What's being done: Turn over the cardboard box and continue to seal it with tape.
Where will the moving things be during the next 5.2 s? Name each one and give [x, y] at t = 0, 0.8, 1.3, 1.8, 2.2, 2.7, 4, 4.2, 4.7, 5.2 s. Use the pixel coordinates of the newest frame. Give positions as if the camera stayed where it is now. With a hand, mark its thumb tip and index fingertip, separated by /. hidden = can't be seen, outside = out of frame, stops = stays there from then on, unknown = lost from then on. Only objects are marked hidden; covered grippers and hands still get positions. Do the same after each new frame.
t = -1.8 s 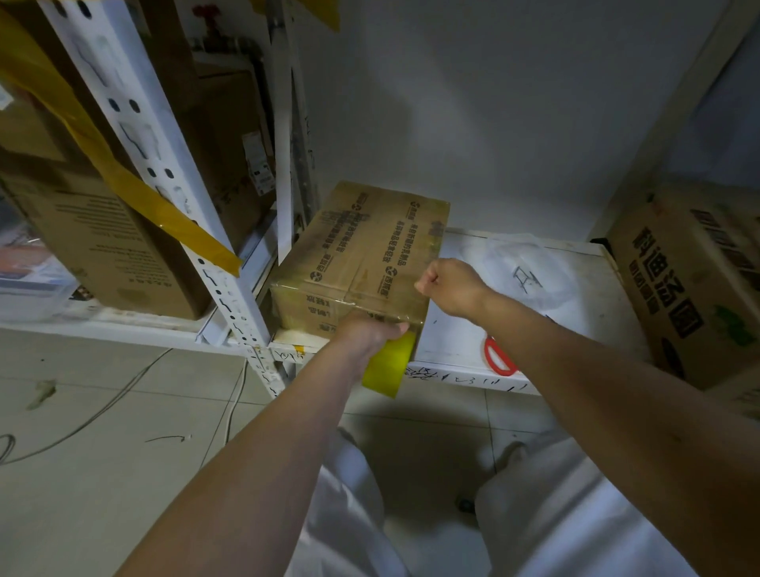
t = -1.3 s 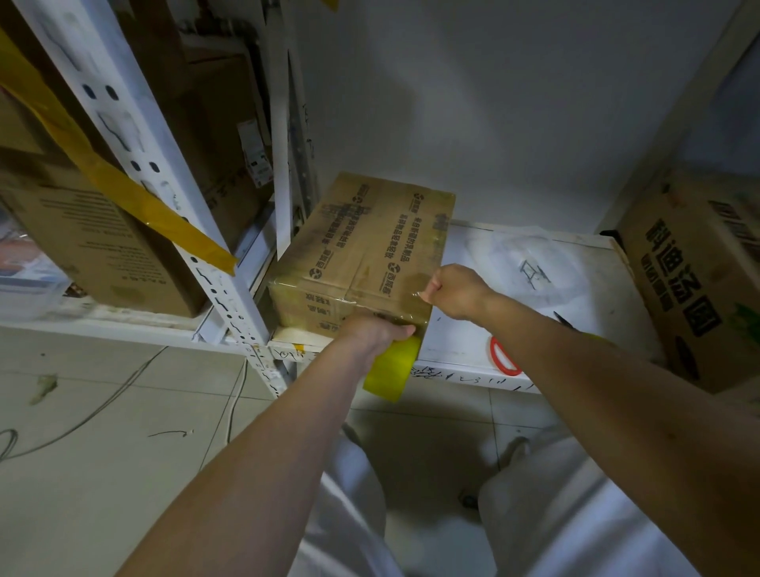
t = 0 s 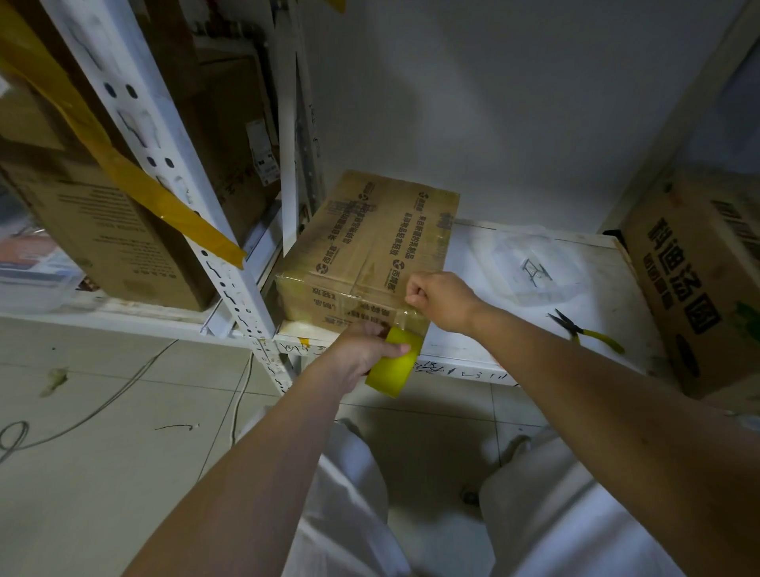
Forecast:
yellow tape roll: [394, 363] [397, 386] [397, 382] [399, 381] [397, 380] [396, 380] [388, 382] [387, 382] [383, 381] [367, 390]
red-handled scissors: [503, 354] [503, 354] [503, 354] [503, 354] [503, 354] [496, 332] [464, 356] [451, 351] [450, 354] [498, 354]
left hand: [410, 350]/[405, 338] [409, 352]/[410, 349] [410, 348]/[406, 345] [415, 347]/[407, 341] [409, 343]/[404, 342] [412, 346]/[406, 344] [406, 353]/[406, 348] [405, 352]/[407, 348] [402, 354]/[403, 350] [390, 362]/[384, 357]
right hand: [408, 297]/[411, 302] [399, 317]/[410, 300] [403, 324]/[405, 290] [410, 326]/[403, 287] [382, 293]/[407, 297] [501, 341]/[511, 341] [445, 364]/[446, 370] [435, 356]/[440, 365] [431, 363]/[446, 367] [482, 363]/[521, 355]

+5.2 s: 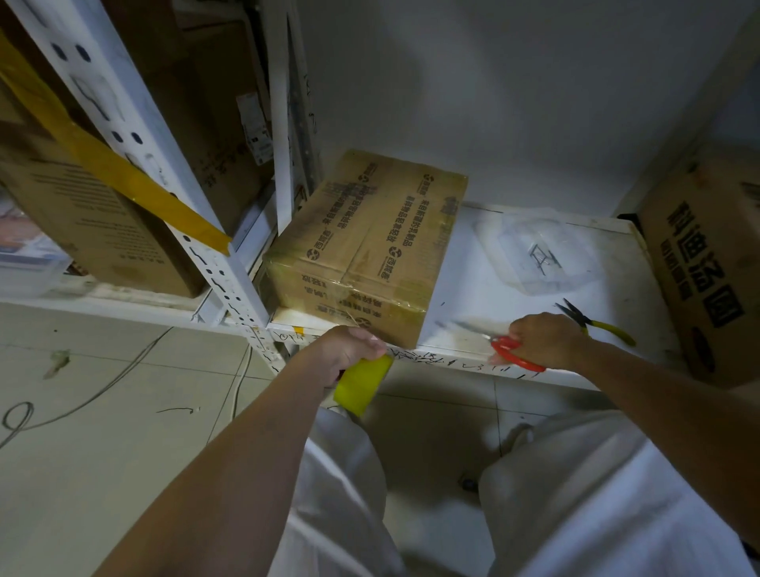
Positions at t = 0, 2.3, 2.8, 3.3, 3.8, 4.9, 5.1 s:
small printed cardboard box: [366, 244] [366, 239] [367, 237] [403, 235] [423, 269] [421, 262] [421, 262]
yellow tape roll: [362, 382] [363, 332] [338, 316] [250, 289] [257, 276] [473, 300] [471, 319]
left hand: [387, 354]/[381, 348] [346, 322]/[344, 314] [315, 306]/[307, 293] [283, 264]/[267, 258] [280, 255]/[273, 238] [489, 302]/[437, 270] [482, 316]/[478, 307]
right hand: [484, 356]/[525, 348] [464, 188]/[479, 171] [460, 180]/[468, 179] unknown

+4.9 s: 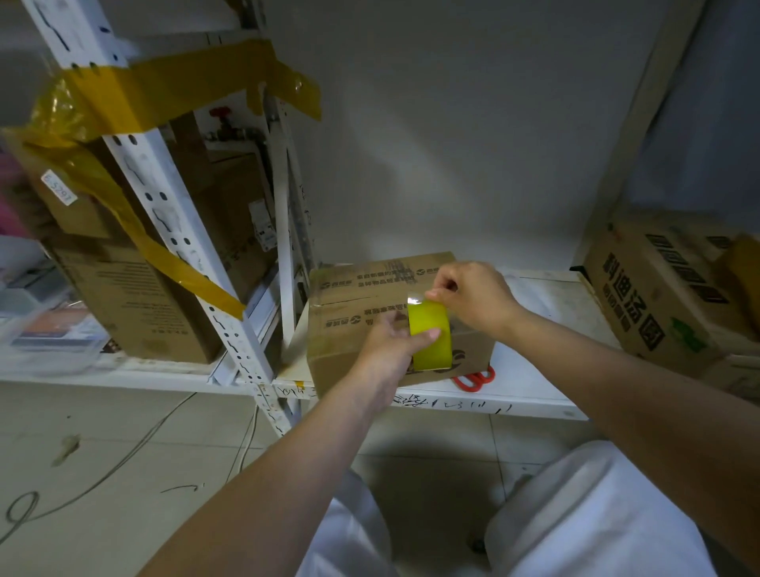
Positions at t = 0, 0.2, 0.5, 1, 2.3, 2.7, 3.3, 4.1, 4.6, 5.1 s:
yellow tape roll: [430, 335] [431, 351] [429, 386] [423, 383] [423, 400] [423, 401] [410, 391] [415, 379] [415, 378] [403, 387]
red-handled scissors: [473, 378] [473, 378] [473, 378] [473, 378] [473, 378] [473, 378] [473, 378] [466, 381] [478, 388] [502, 403]
left hand: [438, 334]/[403, 317] [437, 347]/[436, 342] [431, 344]/[416, 352] [422, 338]/[408, 348] [427, 372]/[414, 372] [424, 371]/[420, 367] [413, 358]/[405, 358] [415, 349]/[411, 346] [414, 345]/[411, 347] [404, 361]/[400, 355]
right hand: [423, 290]/[434, 297] [423, 300]/[436, 306] [417, 299]/[427, 308] [405, 311]/[415, 320] [408, 328]/[415, 314] [398, 344]/[413, 318] [413, 346]/[411, 310] [481, 380]/[481, 367] [470, 380]/[488, 372] [513, 409]/[516, 407]

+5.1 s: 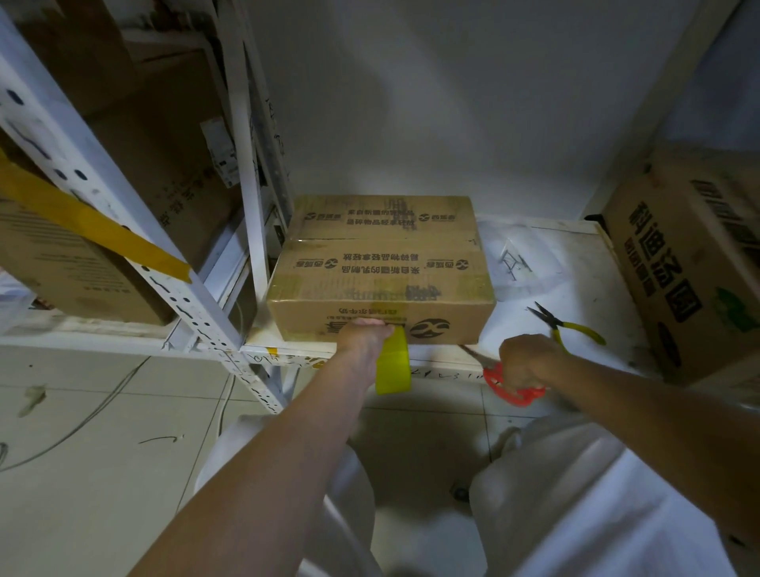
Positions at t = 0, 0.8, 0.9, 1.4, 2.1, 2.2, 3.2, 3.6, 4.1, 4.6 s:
yellow tape roll: [393, 362] [379, 376] [378, 377] [377, 374] [363, 383] [372, 382] [390, 379] [379, 379] stops
red-handled scissors: [503, 376] [458, 344] [447, 343] [436, 345] [528, 379] [535, 379] [499, 343] stops
left hand: [396, 331]/[391, 325] [403, 347]/[392, 340] [403, 347]/[392, 340] [400, 346]/[390, 336] [388, 354]/[377, 350] [395, 355]/[384, 350] [405, 349]/[399, 344] [397, 349]/[387, 344] [387, 356]/[380, 350] [375, 344]/[378, 342]
right hand: [519, 388]/[522, 386] [434, 353]/[456, 364] [423, 353]/[445, 365] [411, 354]/[437, 365] [500, 380]/[542, 382] [507, 379]/[551, 373] [515, 270]/[512, 279] [390, 313]/[412, 270] [363, 319]/[411, 291] [391, 322]/[404, 277]

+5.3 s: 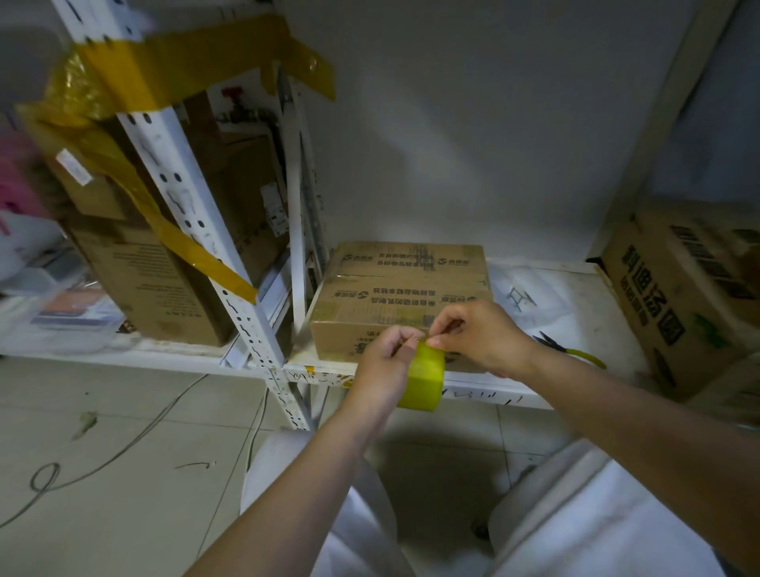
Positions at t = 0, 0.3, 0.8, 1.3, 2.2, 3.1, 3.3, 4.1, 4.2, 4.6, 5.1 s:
yellow tape roll: [422, 376] [437, 376] [451, 373] [462, 366] [461, 366] [475, 360] [480, 353] [583, 308] [590, 304] [584, 297] [580, 292]
clear plastic container with nails: [528, 299] [528, 299] [528, 299] [528, 299] [528, 299] [528, 299] [528, 299] [528, 299] [528, 299] [528, 299] [509, 287]
left hand: [416, 337]/[430, 342] [442, 349]/[441, 329] [456, 334]/[442, 320] [433, 299]/[447, 314] [439, 303]/[446, 315] [452, 302]/[448, 303] [455, 304]/[446, 299] [515, 314]/[524, 308] [519, 330]/[530, 321] [522, 330]/[520, 320] [535, 322]/[522, 299]
right hand: [424, 345]/[429, 338] [435, 327]/[439, 331] [460, 304]/[466, 310] [472, 292]/[501, 241] [445, 309]/[447, 302] [488, 285]/[480, 294] [475, 318]/[486, 317] [584, 312]/[586, 321] [598, 306]/[604, 313] [590, 303]/[594, 307] [554, 319]/[548, 306]

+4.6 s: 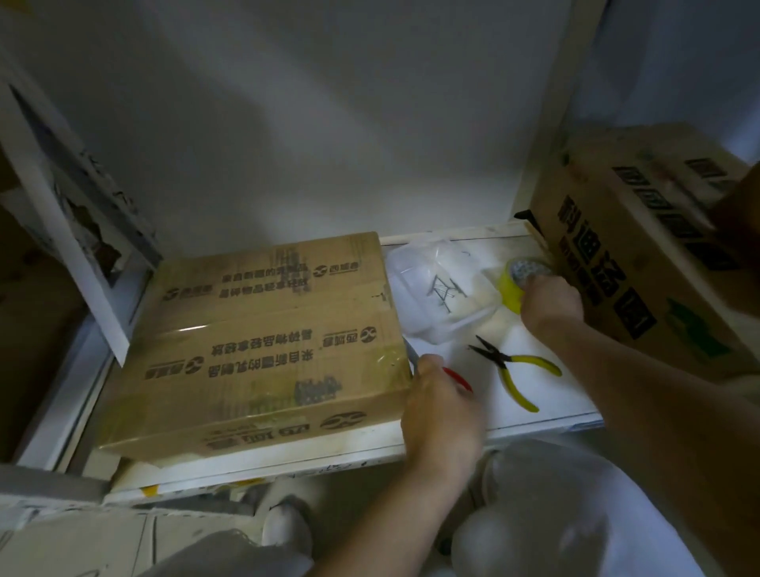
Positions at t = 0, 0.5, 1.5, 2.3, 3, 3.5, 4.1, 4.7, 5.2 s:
small printed cardboard box: [259, 347] [259, 347] [259, 347] [259, 347] [259, 347] [259, 347] [260, 343] [235, 320] [182, 307]
yellow tape roll: [524, 283] [518, 276] [477, 268] stops
red-handled scissors: [445, 374] [445, 374] [445, 374] [545, 371] [510, 303] [509, 301] [517, 320] [517, 320] hidden
yellow-handled pliers: [512, 368] [512, 368] [512, 368] [512, 368] [513, 358] [481, 347] hidden hidden [452, 488]
clear plastic container with nails: [441, 289] [430, 285] [421, 271] [422, 280] stops
left hand: [453, 379]/[448, 356] [469, 351]/[447, 313] [431, 330]/[420, 291] [442, 335]/[439, 302] [518, 389]/[511, 362] [470, 381]/[463, 338] [186, 354]/[147, 334] [161, 376]/[137, 386] [187, 375]/[232, 400]
right hand: [532, 290]/[537, 291] [491, 318]/[481, 299] [498, 294]/[492, 268] [546, 377]/[561, 364] [521, 298]/[529, 299] [517, 305]/[519, 309] [372, 309]/[389, 324] [330, 266]/[339, 261] [151, 250]/[148, 178]

